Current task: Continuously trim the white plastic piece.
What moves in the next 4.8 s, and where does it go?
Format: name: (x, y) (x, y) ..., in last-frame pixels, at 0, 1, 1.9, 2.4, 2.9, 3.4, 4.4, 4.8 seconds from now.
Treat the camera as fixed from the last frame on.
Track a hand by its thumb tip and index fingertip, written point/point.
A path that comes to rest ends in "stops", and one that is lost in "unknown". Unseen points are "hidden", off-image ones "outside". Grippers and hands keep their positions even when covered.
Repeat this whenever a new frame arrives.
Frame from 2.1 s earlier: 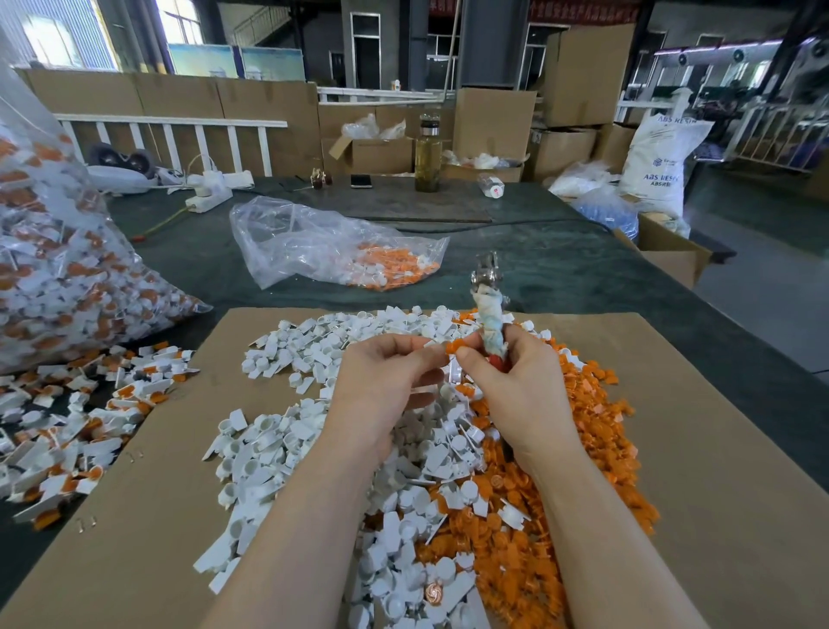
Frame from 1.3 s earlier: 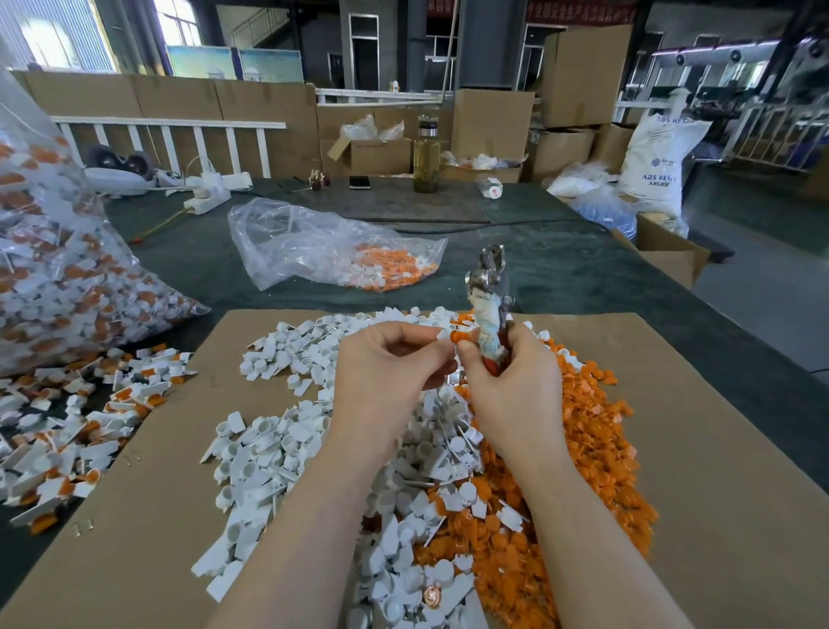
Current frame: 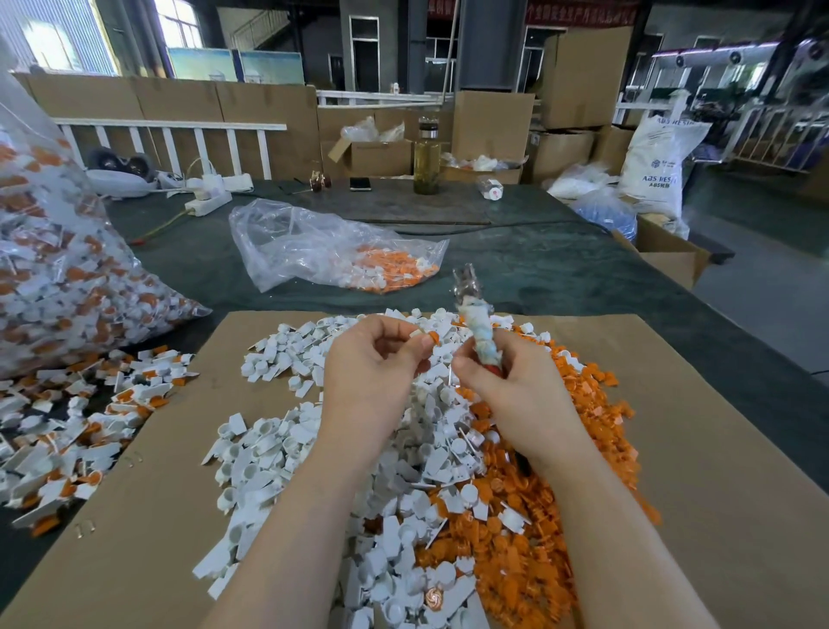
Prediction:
metal pliers with taped red handles: (482, 335) (465, 366) (461, 360) (497, 365) (514, 375) (499, 382) (468, 338) (481, 331)
white plastic piece: (418, 336) (403, 324) (297, 317) hidden hidden hidden hidden hidden
small orange plastic cap: (431, 337) (417, 327) hidden hidden hidden hidden hidden hidden
left hand: (426, 335)/(423, 336) (408, 329)/(410, 328) (305, 313)/(302, 310) (191, 382)/(164, 373) unknown
right hand: (453, 356)/(460, 366) (439, 402)/(445, 393) (450, 382)/(464, 387) (498, 382)/(510, 387) (518, 392)/(532, 400) (518, 403)/(531, 407) (450, 361)/(448, 348) (455, 351)/(458, 346)

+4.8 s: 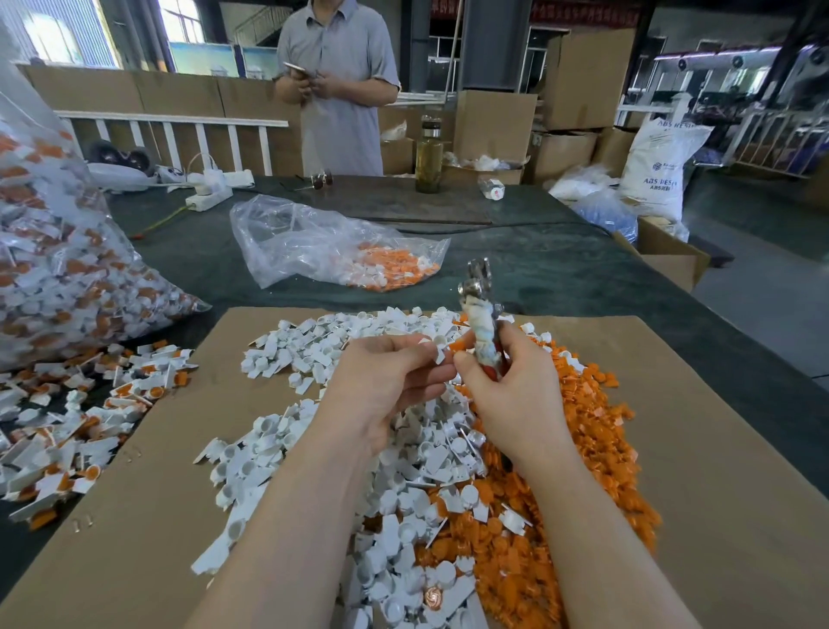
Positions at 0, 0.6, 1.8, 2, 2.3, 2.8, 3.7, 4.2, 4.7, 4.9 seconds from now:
metal pliers with taped red handles: (483, 331) (491, 329) (493, 330) (489, 330) (482, 331) (475, 363) (460, 364) (526, 354) (517, 377) (501, 379)
white plastic piece: (431, 346) (440, 349) (453, 334) (449, 334) (436, 334) (416, 320) (362, 320) hidden hidden hidden
small orange plastic cap: (459, 346) (457, 347) (464, 336) (461, 335) (450, 336) (429, 322) (373, 318) hidden hidden hidden
left hand: (435, 351)/(435, 350) (446, 356)/(444, 352) (456, 341)/(464, 337) (455, 337)/(459, 332) (448, 336)/(443, 334) (423, 327)/(420, 322) (368, 322)/(364, 315) (200, 391)/(171, 389) (317, 391)/(295, 396) (302, 405)/(320, 406)
right hand: (457, 350)/(460, 345) (461, 343)/(472, 350) (462, 342)/(478, 344) (459, 339)/(474, 345) (455, 351)/(460, 346) (450, 402)/(449, 389) (450, 391)/(451, 388) (525, 370)/(534, 376) (525, 400)/(542, 407) (512, 405)/(528, 406)

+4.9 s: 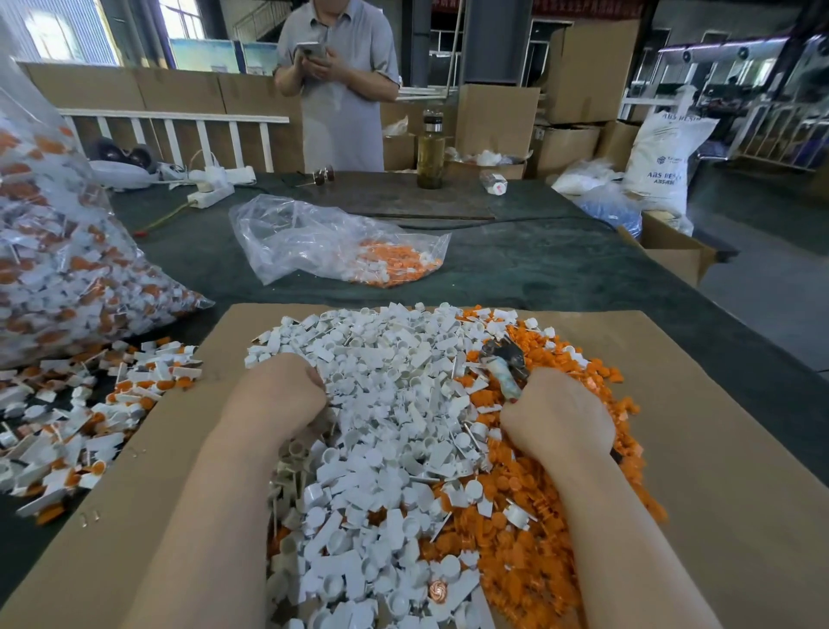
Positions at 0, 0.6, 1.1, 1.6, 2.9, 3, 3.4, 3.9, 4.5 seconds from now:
metal pliers with taped red handles: (505, 374) (512, 351) (511, 321) (502, 324) (496, 339) (490, 344) (474, 362) (488, 326) (484, 337)
white plastic piece: hidden (379, 356) (436, 345) (448, 334) (420, 319) (417, 318) (418, 313) (446, 332) (418, 318)
small orange plastic cap: hidden hidden (470, 343) (464, 333) (436, 319) (431, 318) (431, 316) (457, 333) (431, 320)
left hand: (306, 400)/(324, 401) (382, 357)/(378, 352) (444, 354)/(437, 348) (461, 344)/(448, 341) (428, 322)/(424, 324) (423, 320)/(419, 322) (422, 319)/(421, 320) (447, 331)/(446, 336) (423, 318)/(421, 321)
right hand: (516, 399)/(532, 400) (505, 365)/(522, 379) (472, 338)/(478, 340) (467, 330)/(475, 331) (466, 373)/(467, 363) (461, 378)/(463, 370) (448, 394)/(449, 386) (456, 333)/(467, 338) (456, 365)/(460, 365)

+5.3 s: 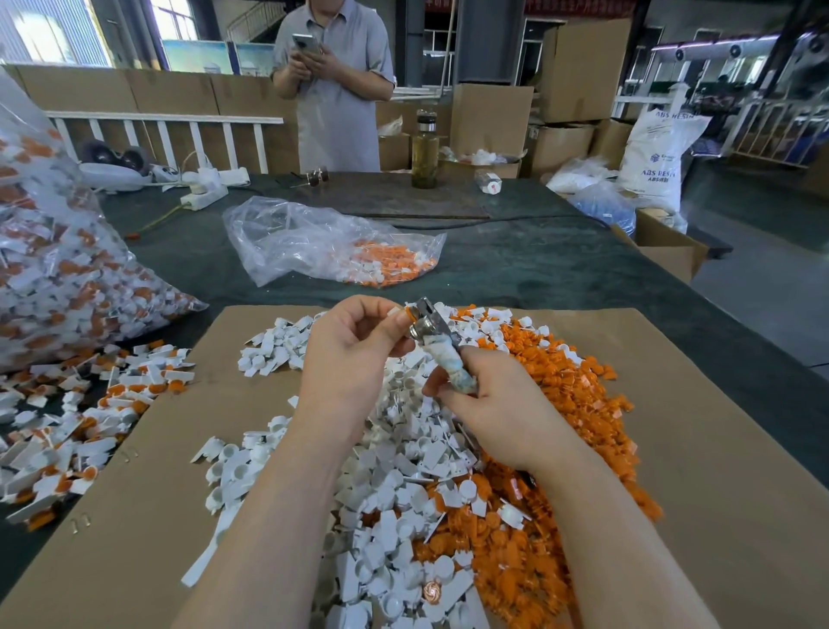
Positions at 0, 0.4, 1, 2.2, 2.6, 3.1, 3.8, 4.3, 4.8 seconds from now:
metal pliers with taped red handles: (448, 359) (484, 340) (527, 360) (496, 372) (514, 335) (506, 318) (473, 327) (475, 327) (488, 325)
white plastic piece: (396, 313) (252, 331) hidden hidden hidden hidden hidden hidden hidden
white plastic piece: hidden hidden hidden (369, 338) (410, 331) (442, 342) (426, 346) (436, 343) (444, 342)
small orange plastic cap: hidden hidden hidden hidden hidden (459, 340) (440, 339) (447, 339) (457, 334)
left hand: (399, 315)/(402, 318) (252, 329)/(247, 327) (221, 355)/(212, 345) (385, 346)/(379, 332) (414, 334)/(420, 328) (455, 351)/(455, 343) (435, 350)/(442, 338) (441, 349)/(447, 341) (462, 337)/(477, 329)
right hand: (439, 383)/(432, 389) (470, 357)/(482, 362) (528, 378)/(547, 387) (511, 392)/(523, 393) (492, 347)/(498, 354) (463, 336)/(468, 331) (441, 342)/(450, 336) (445, 340)/(450, 330) (454, 333)/(465, 335)

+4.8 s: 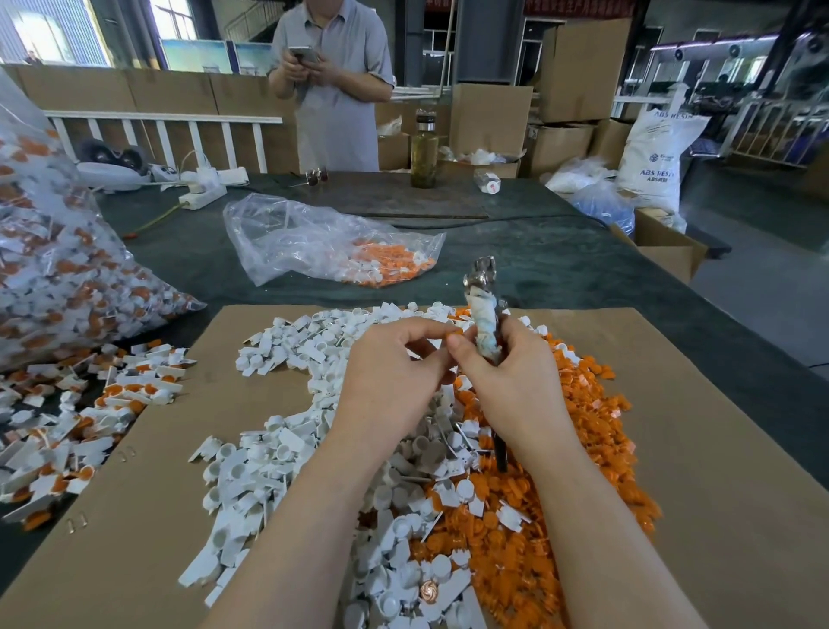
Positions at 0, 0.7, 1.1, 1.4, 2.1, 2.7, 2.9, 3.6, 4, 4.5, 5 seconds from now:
metal pliers with taped red handles: (486, 324) (508, 315) (499, 318) (497, 320) (480, 323) (489, 320) (490, 320) (463, 357) (455, 360) (446, 359) (476, 347)
white plastic piece: (442, 341) (441, 332) (447, 325) (448, 321) (441, 323) (429, 324) (441, 327) (408, 311) (405, 311) (393, 312) (175, 374)
small orange plastic cap: (455, 333) (468, 327) (461, 320) (462, 318) (454, 324) (442, 326) (453, 329) (422, 312) (416, 314) (406, 312) (185, 376)
left hand: (460, 337)/(474, 329) (448, 339)/(443, 335) (454, 332)/(446, 330) (458, 330)/(449, 326) (449, 325)/(442, 331) (438, 325)/(430, 328) (449, 326)/(442, 334) (415, 317)/(413, 318) (411, 320)/(409, 319) (399, 316)/(397, 317) (174, 384)/(177, 385)
right hand: (451, 332)/(463, 335) (476, 320)/(478, 320) (464, 320)/(478, 327) (462, 322)/(477, 329) (452, 330)/(462, 324) (454, 328)/(460, 335) (457, 325)/(465, 339) (437, 388)/(447, 386) (431, 384)/(442, 387) (430, 379)/(443, 385) (457, 365)/(481, 374)

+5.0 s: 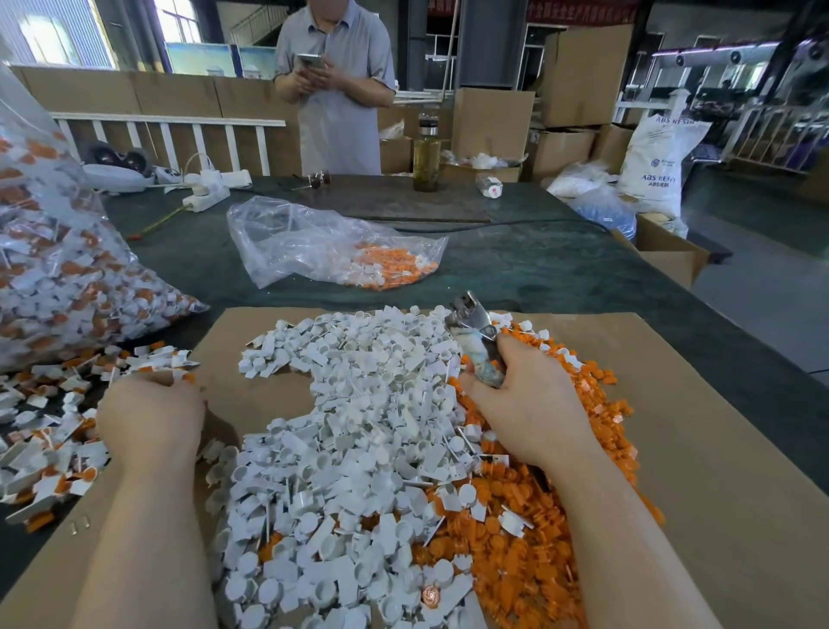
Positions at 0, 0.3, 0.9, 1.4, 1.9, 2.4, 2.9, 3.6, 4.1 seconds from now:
metal pliers with taped red handles: (479, 350) (472, 351) (426, 354) (557, 355) (478, 360) (472, 335) (447, 332) (473, 315) (498, 302)
left hand: (178, 385)/(181, 386) (271, 330)/(263, 324) (419, 330)/(411, 338) (343, 375)/(305, 363) (363, 378)/(348, 366) (415, 371)/(417, 347) (453, 355)/(448, 362) (440, 363)/(445, 356) (421, 370)/(405, 374)
right hand: (461, 369)/(485, 378) (459, 367)/(480, 369) (440, 388)/(455, 332) (567, 404)/(603, 380) (496, 397)/(497, 391) (468, 369)/(474, 366) (446, 371)/(449, 357) (457, 353)/(467, 334) (475, 338)/(488, 330)

